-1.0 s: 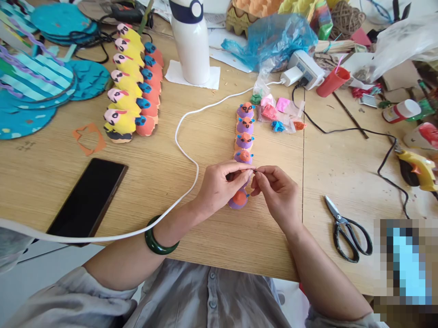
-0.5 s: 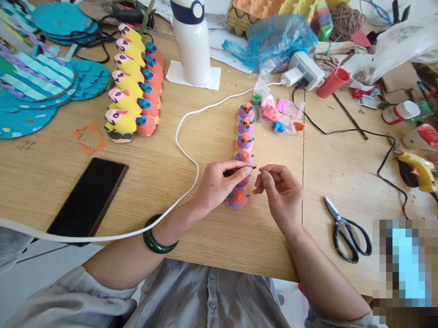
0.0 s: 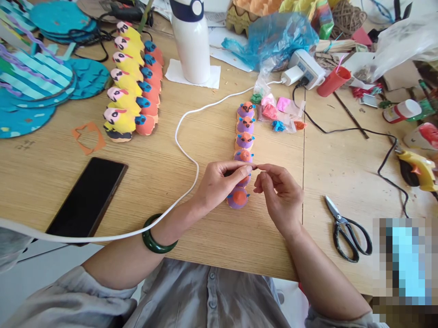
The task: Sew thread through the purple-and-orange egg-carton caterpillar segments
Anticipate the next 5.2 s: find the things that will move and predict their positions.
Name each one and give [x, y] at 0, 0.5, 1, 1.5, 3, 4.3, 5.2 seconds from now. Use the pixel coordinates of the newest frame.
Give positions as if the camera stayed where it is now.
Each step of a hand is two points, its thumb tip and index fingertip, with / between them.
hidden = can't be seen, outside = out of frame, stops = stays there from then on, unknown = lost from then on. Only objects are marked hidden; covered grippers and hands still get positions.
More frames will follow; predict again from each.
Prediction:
tiny black clay strip: [254, 168] [253, 167] [253, 169] [251, 166] [248, 141] [250, 149] [248, 139]
left hand: [254, 166]/[256, 172] [253, 165]/[255, 175] [255, 165]/[252, 177] [250, 159]/[251, 173] [251, 135]/[250, 146] [251, 146]/[250, 150] [244, 135]/[247, 137]
right hand: [262, 174]/[257, 169] [262, 174]/[255, 169] [260, 177]/[252, 169] [261, 173]/[256, 168] [263, 156]/[258, 155] [248, 151]/[242, 156] [250, 139]/[249, 146]

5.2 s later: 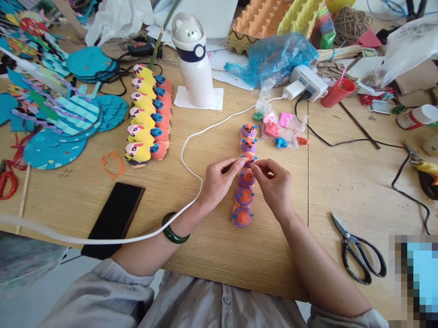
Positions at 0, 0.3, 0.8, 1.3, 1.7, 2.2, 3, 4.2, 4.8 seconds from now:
left hand: [245, 161]/[248, 160] [240, 159]/[243, 154] [241, 161]/[244, 154] [246, 165]/[248, 166] [248, 165]/[249, 165] [246, 165]/[247, 165] [246, 165]/[247, 166] [247, 167]/[248, 170] [243, 162]/[247, 164]

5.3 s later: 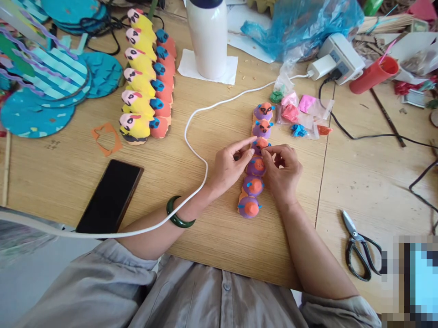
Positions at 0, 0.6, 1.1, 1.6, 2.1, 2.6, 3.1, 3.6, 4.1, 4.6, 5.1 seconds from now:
purple-and-orange egg-carton caterpillar: [258, 159] [258, 159] [258, 159] [258, 159] [258, 159] [258, 159] [258, 159] [259, 163] [258, 148] [262, 145] [262, 145]
small lump of black clay: hidden hidden hidden hidden hidden hidden hidden [267, 198] [274, 183] [282, 201] [279, 195]
left hand: [253, 150]/[259, 138] [253, 153]/[263, 137] [254, 152]/[263, 138] [256, 148]/[264, 139] [255, 145]/[260, 136] [242, 147]/[247, 143] [241, 214]/[251, 198] [247, 214]/[242, 189] [248, 195]/[251, 175] [281, 196]/[291, 185] [276, 198]/[285, 190]
right hand: [264, 151]/[262, 154] [265, 148]/[263, 150] [263, 146]/[267, 150] [271, 145]/[271, 149] [274, 146]/[271, 147] [297, 153]/[293, 151] [230, 221]/[224, 216] [259, 200]/[260, 196] [271, 187]/[272, 178] [284, 195]/[272, 197] [282, 194]/[271, 200]

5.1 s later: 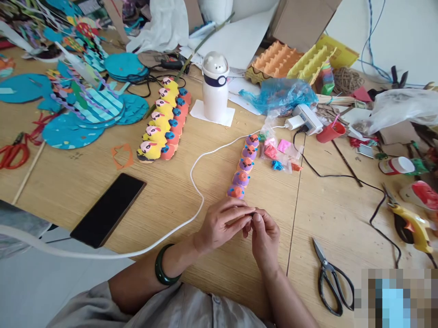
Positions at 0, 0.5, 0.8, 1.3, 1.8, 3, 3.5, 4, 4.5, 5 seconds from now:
small lump of black clay: [253, 215] [252, 215] [250, 216] [250, 217] [250, 217] [252, 215] [257, 214] [262, 213] [248, 215] [248, 218]
left hand: [250, 217]/[256, 210] [250, 218]/[254, 208] [248, 215]/[250, 213] [249, 215]/[251, 214] [250, 214]/[251, 212] [250, 216]/[251, 210] [242, 207]/[244, 206] [246, 219]/[257, 199] [249, 217]/[260, 205] [251, 217]/[262, 214]
right hand: [256, 215]/[247, 219] [256, 211]/[249, 219] [253, 213]/[246, 215] [254, 214]/[245, 216] [255, 211]/[245, 217] [252, 211]/[246, 219] [256, 208]/[253, 207] [259, 219]/[264, 212] [260, 220]/[265, 210] [256, 220]/[260, 210]

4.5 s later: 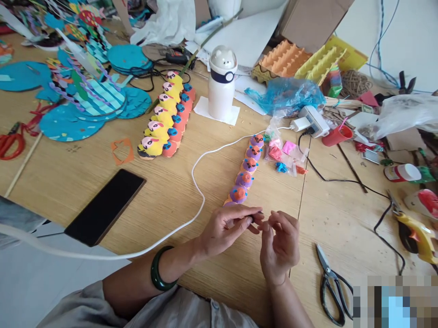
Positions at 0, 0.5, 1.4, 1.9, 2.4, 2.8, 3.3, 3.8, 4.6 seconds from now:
left hand: [253, 220]/[266, 208] [256, 221]/[267, 218] [258, 225]/[259, 224] [256, 226]/[259, 224] [251, 217]/[259, 209] [255, 220]/[258, 219] [251, 215]/[257, 210] [253, 220]/[255, 218] [253, 218]/[257, 213]
right hand: [264, 224]/[270, 213] [259, 223]/[265, 214] [259, 223]/[254, 233] [261, 223]/[254, 232] [260, 219]/[256, 220] [259, 220]/[252, 231] [260, 214]/[256, 220] [258, 216]/[250, 226] [257, 215]/[252, 224]

